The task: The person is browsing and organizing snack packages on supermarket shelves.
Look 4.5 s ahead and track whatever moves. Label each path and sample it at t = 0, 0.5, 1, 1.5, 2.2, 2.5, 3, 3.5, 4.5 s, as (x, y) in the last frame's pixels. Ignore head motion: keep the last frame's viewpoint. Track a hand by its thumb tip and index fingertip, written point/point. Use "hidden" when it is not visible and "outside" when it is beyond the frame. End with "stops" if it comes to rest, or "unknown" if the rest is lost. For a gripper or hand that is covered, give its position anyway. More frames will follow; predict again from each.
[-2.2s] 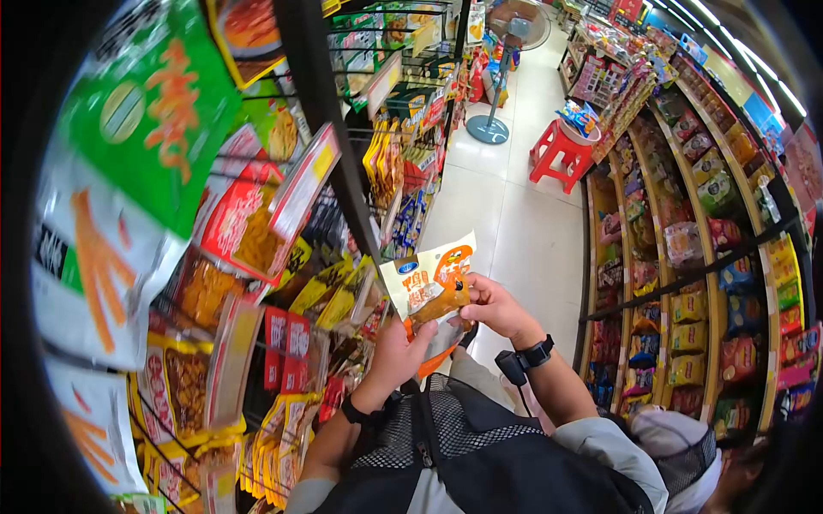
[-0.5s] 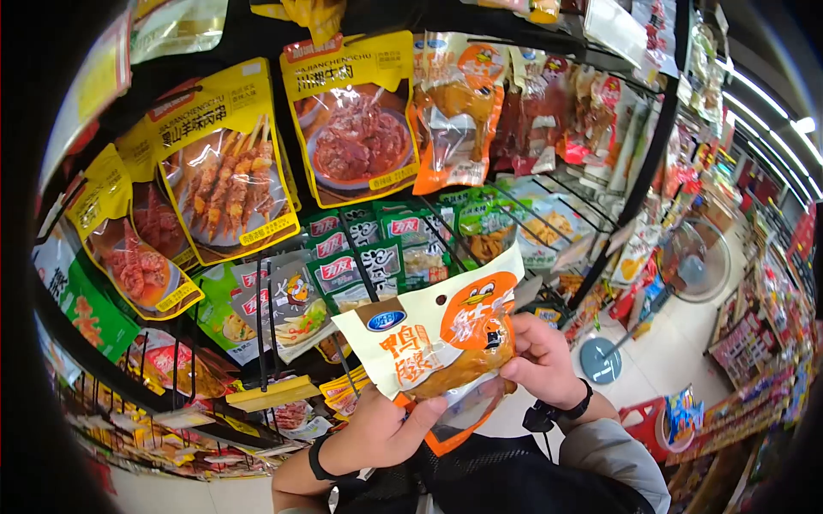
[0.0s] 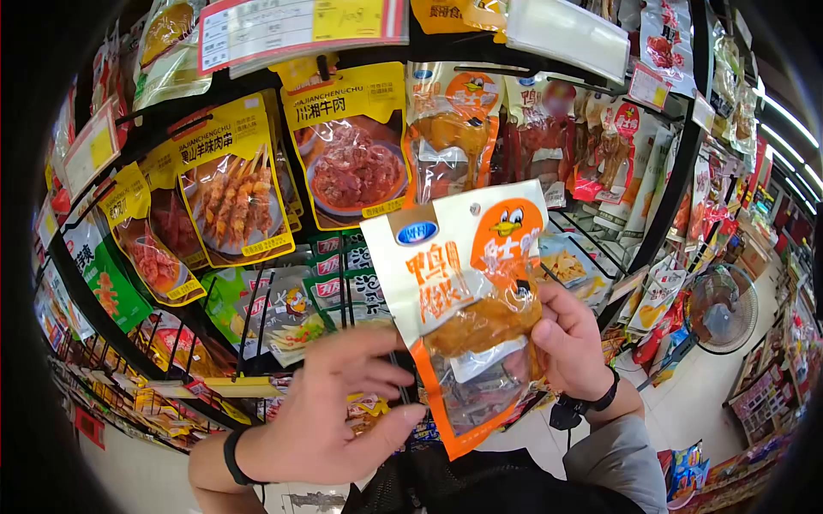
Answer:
orange and cream duck leg packet: (468, 315) (518, 225) (517, 211) (478, 184) (445, 154) (458, 157) (456, 132) stops
left hand: (409, 417)/(382, 334) (527, 218)/(516, 138) (538, 168)/(520, 112) (481, 152)/(474, 119) (438, 143)/(445, 106) (440, 149)/(440, 109) (487, 172)/(472, 170) (525, 168)/(502, 153) (615, 166)/(593, 156)
right hand: (536, 324)/(516, 293) (607, 222)/(577, 202) (607, 185)/(575, 182) (540, 169)/(517, 170) (489, 179)/(479, 179) (521, 203)/(511, 184) (505, 225)/(497, 220) (577, 170)/(580, 150) (626, 178)/(635, 159)

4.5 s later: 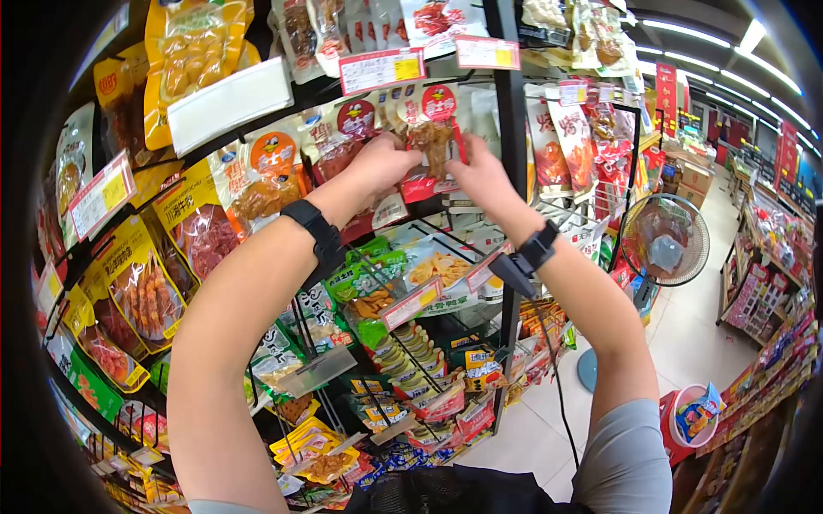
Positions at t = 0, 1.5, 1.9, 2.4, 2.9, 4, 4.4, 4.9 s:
red and cream duck wing packet: (431, 141) (484, 147) (495, 156) (415, 226) (314, 284) hidden hidden hidden
left hand: (423, 156)/(408, 155) (456, 149)/(453, 165) (475, 168)/(470, 188) (394, 253)/(390, 266) (238, 350)/(252, 338) unknown
right hand: (451, 161)/(463, 137) (518, 140)/(517, 130) (537, 157)/(531, 145) (479, 231)/(474, 205) (398, 271)/(405, 226) (160, 507)/(150, 490) unknown

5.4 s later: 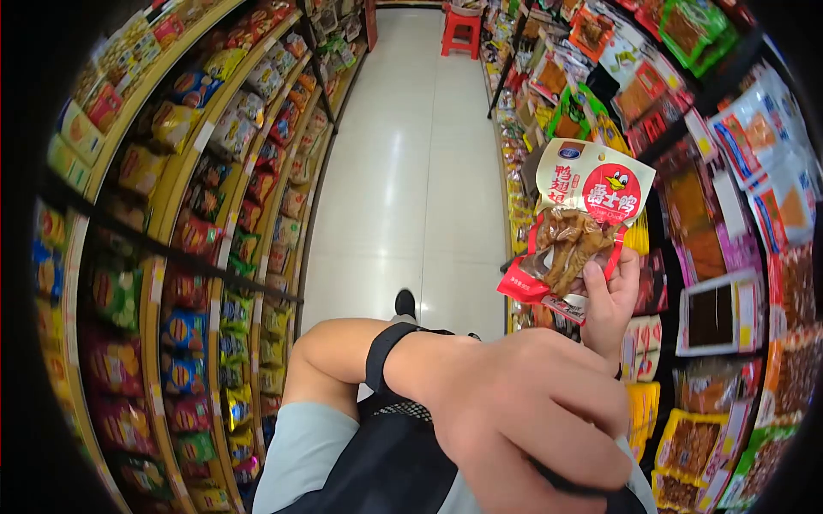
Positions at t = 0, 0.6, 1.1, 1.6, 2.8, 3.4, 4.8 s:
red and cream duck wing packet: (575, 231) (473, 49) (456, 2) outside outside outside outside
left hand: (597, 496)/(592, 489) (438, 45)/(438, 49) (446, 7)/(451, 6) outside outside outside outside
right hand: (591, 262)/(602, 242) (484, 55)/(491, 53) (466, 5)/(468, 3) outside outside outside outside

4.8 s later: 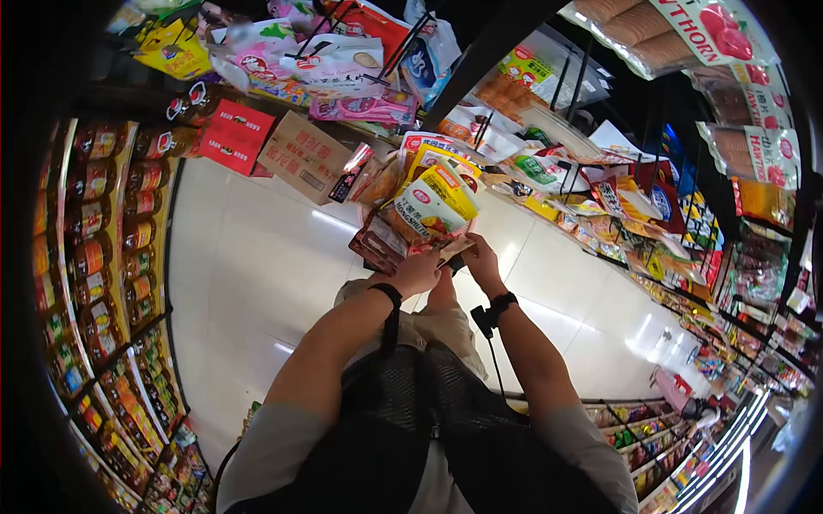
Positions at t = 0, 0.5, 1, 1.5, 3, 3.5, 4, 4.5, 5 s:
red and white tofu skewer packet: (437, 148) (437, 148) (448, 154) (443, 174) (604, 401) (617, 423) (660, 406) (675, 399) (689, 399)
left hand: (436, 270)/(434, 258) (421, 196)/(421, 189) (412, 146)/(411, 137) (412, 179)/(418, 174) (593, 396)/(597, 387) (615, 420)/(616, 417) (657, 399)/(657, 398) (676, 393)/(674, 393) (690, 393)/(688, 392)
right hand: (465, 252)/(467, 236) (481, 234)/(483, 225) (480, 182)/(488, 172) (463, 193)/(474, 169) (598, 417)/(598, 405) (602, 434)/(606, 426) (649, 417)/(652, 411) (668, 407)/(669, 403) (686, 405)/(686, 401)

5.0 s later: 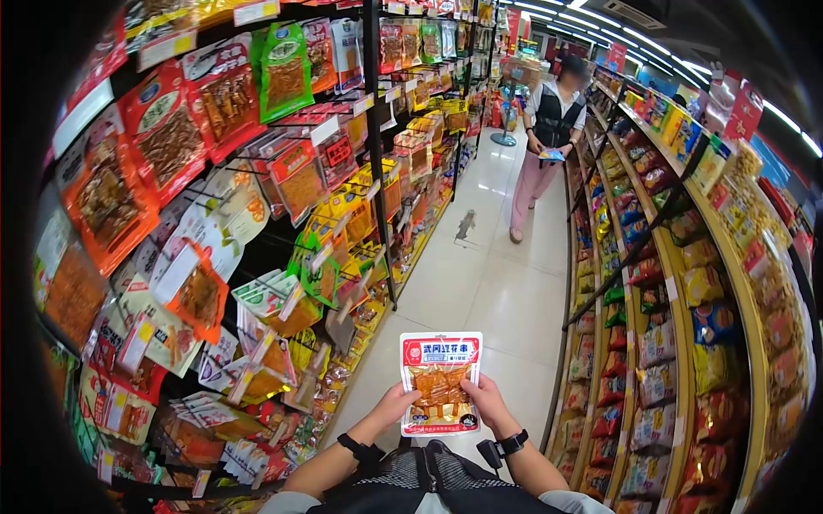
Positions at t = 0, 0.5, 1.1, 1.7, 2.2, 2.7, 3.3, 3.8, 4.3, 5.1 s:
red and white tofu skewer packet: (440, 383) (461, 252) (447, 180) (464, 128) (479, 104) (468, 89) (468, 71) (461, 73) (442, 76) (442, 72)
left hand: (419, 393)/(426, 384) (448, 269)/(453, 266) (437, 193)/(439, 193) (458, 137)/(457, 138) (475, 110)/(475, 111) (464, 97)/(462, 98) (460, 72)/(458, 73) (450, 70)/(448, 72) (435, 76)/(432, 78) (420, 89)/(411, 89)
right hand: (463, 381)/(457, 374) (479, 256)/(475, 256) (459, 184)/(455, 187) (471, 132)/(468, 133) (488, 108)/(485, 109) (474, 93)/(470, 94) (469, 75)/(464, 76) (459, 75)/(454, 75) (442, 77)/(439, 77) (437, 84)/(429, 80)

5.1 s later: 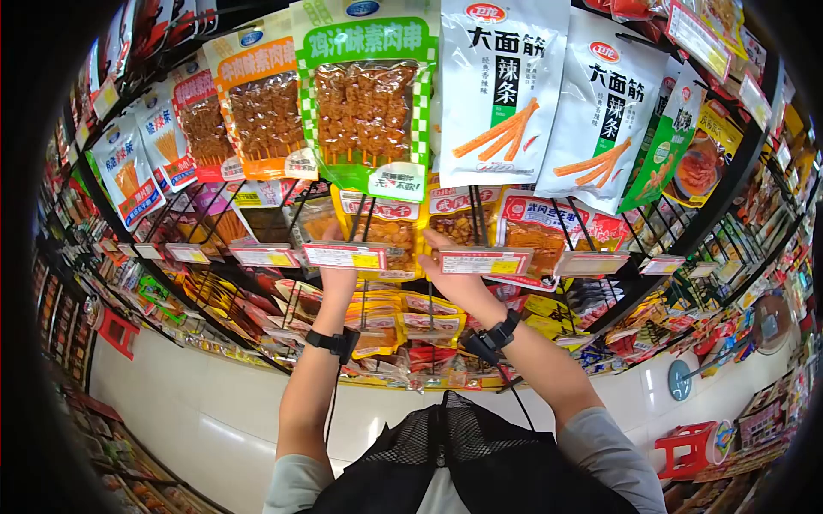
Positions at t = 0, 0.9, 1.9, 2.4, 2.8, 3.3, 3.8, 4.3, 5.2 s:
yellow dried tofu packet: (381, 234) (383, 228) (382, 263) (378, 314) (380, 328) (340, 373) (250, 409) (184, 408) (118, 379)
left hand: (360, 242)/(341, 224) (362, 233)/(347, 211) (349, 265)/(347, 248) (332, 321)/(332, 317) (337, 340)/(336, 336) (311, 389)/(312, 389) (233, 426)/(235, 427) (174, 421)/(176, 422) (113, 389)/(115, 390)
right hand: (422, 261)/(427, 233) (415, 241)/(432, 216) (415, 272)/(414, 265) (420, 320)/(417, 314) (423, 327)/(423, 326) (367, 351)/(368, 357) (253, 381)/(251, 386) (180, 385)/(180, 390) (113, 364)/(115, 368)

